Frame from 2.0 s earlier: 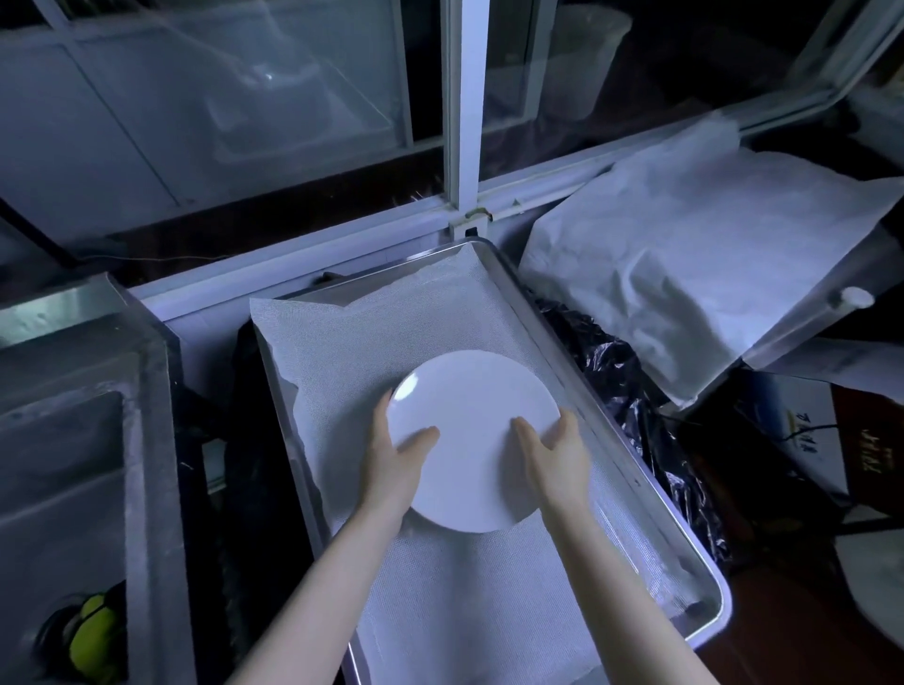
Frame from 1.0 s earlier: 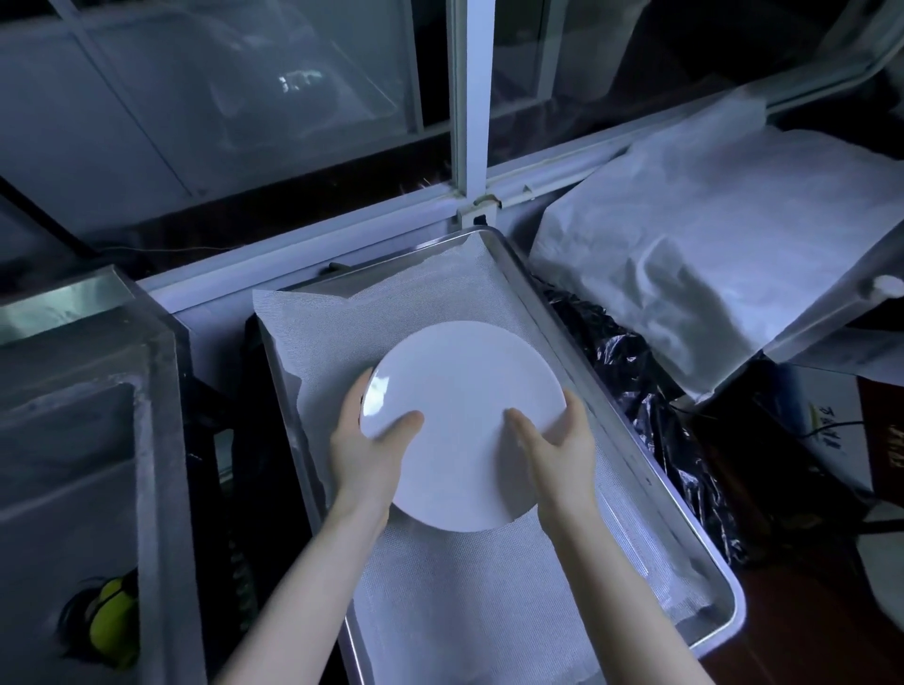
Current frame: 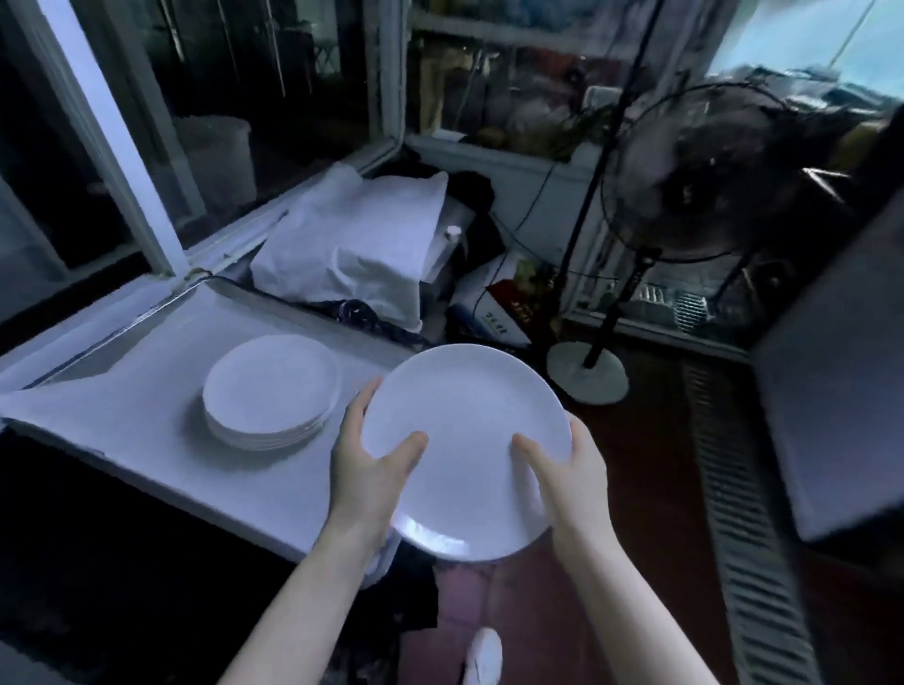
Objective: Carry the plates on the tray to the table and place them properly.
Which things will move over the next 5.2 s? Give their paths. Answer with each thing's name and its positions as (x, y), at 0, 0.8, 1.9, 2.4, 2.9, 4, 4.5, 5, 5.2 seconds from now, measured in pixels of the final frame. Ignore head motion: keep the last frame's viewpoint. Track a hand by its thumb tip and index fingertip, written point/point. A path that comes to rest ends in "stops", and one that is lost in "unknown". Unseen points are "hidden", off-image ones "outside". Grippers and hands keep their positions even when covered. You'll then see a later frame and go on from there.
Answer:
small stack of white plates: (466, 451) outside hidden hidden hidden hidden hidden hidden hidden
left hand: (422, 432)/(385, 377) outside unknown

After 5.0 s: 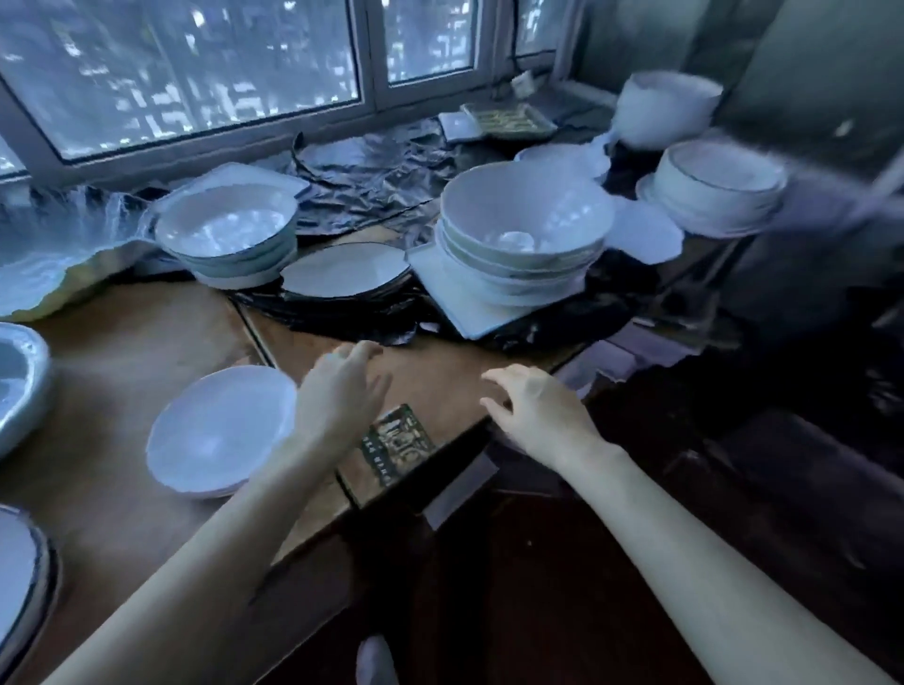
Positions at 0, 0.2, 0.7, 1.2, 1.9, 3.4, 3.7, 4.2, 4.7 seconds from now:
left hand: (386, 371)/(377, 349) (654, 409)/(650, 379) unknown
right hand: (486, 396)/(489, 372) (768, 476)/(765, 436) unknown

